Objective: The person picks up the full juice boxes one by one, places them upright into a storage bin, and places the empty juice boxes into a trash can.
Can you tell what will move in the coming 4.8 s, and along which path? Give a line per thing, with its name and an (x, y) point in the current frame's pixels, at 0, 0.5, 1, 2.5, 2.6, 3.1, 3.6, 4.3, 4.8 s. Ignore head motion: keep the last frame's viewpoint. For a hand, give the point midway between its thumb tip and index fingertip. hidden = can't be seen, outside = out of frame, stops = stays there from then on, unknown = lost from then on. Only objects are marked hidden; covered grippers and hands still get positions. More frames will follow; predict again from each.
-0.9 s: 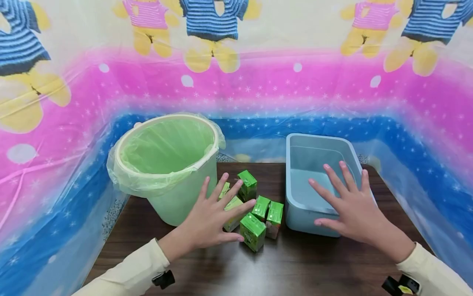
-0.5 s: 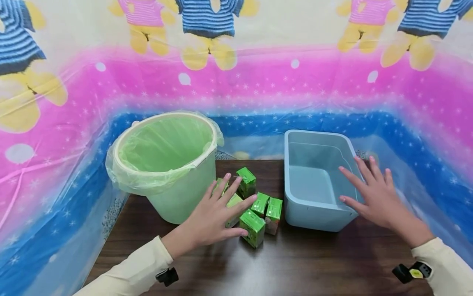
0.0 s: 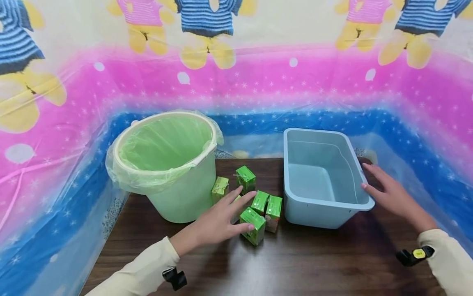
green juice box: (253, 227) (254, 225) (256, 225) (267, 168) (273, 164) (307, 139) (314, 132) (311, 155) (313, 161)
blue plastic storage bin: (323, 178) (323, 178) (323, 178) (324, 181) (325, 182) (324, 189) stops
left hand: (250, 204) (255, 210) (252, 212) (264, 158) (271, 154) (304, 125) (314, 123) (307, 147) (307, 156)
right hand: (352, 173) (351, 174) (353, 175) (353, 177) (354, 178) (356, 186) stops

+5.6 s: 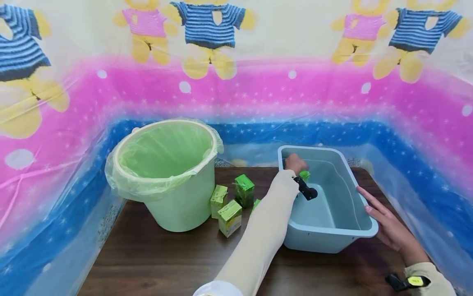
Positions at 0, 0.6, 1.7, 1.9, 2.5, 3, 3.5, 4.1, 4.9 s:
brown juice box with green top: (256, 205) (256, 205) (256, 205) (256, 215) (257, 216) (257, 216) (255, 215) (256, 197) (279, 176)

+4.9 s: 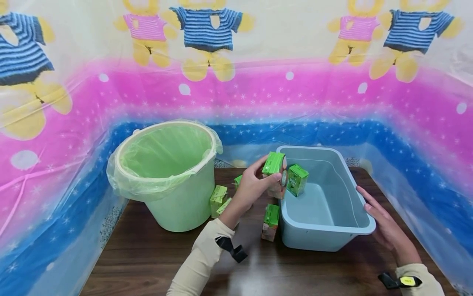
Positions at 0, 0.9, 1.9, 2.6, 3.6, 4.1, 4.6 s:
brown juice box with green top: (276, 173) (312, 155) (325, 160) (326, 172) (323, 189) stops
left hand: (270, 162) (306, 142) (322, 151) (321, 166) (322, 172) (327, 156) (325, 141)

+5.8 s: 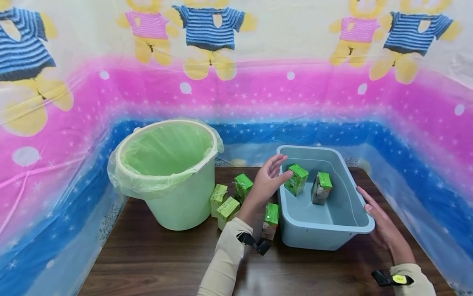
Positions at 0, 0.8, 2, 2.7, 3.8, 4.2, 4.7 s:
brown juice box with green top: (271, 221) (271, 221) (273, 220) (273, 220) (274, 190) (276, 177) (297, 162)
left hand: (281, 161) (267, 191) (267, 208) (267, 208) (265, 177) (266, 164) (285, 146)

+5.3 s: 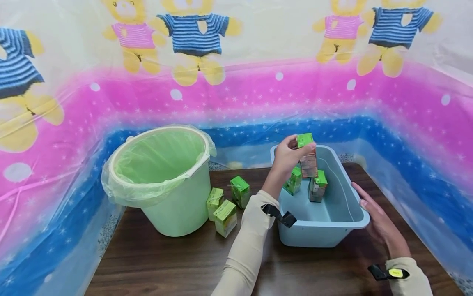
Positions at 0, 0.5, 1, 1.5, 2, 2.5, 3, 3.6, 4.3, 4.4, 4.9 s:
brown juice box with green top: (307, 155) (314, 161) (310, 184) (315, 181) (311, 196) (308, 191) (308, 198) stops
left hand: (298, 139) (310, 148) (306, 168) (307, 172) (304, 183) (304, 182) (305, 183) (303, 174) (317, 164) (315, 164) (281, 174)

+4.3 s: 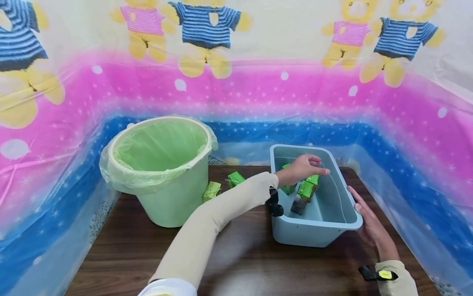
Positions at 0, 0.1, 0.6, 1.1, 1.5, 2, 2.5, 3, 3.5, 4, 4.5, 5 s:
left hand: (316, 165) (315, 165) (283, 172) (192, 144) (119, 118) (122, 140) stops
right hand: (343, 192) (343, 192) (345, 192) (344, 192) (344, 192) (343, 192) (356, 181) (332, 168) (233, 207) (223, 202) (217, 197) (218, 198)

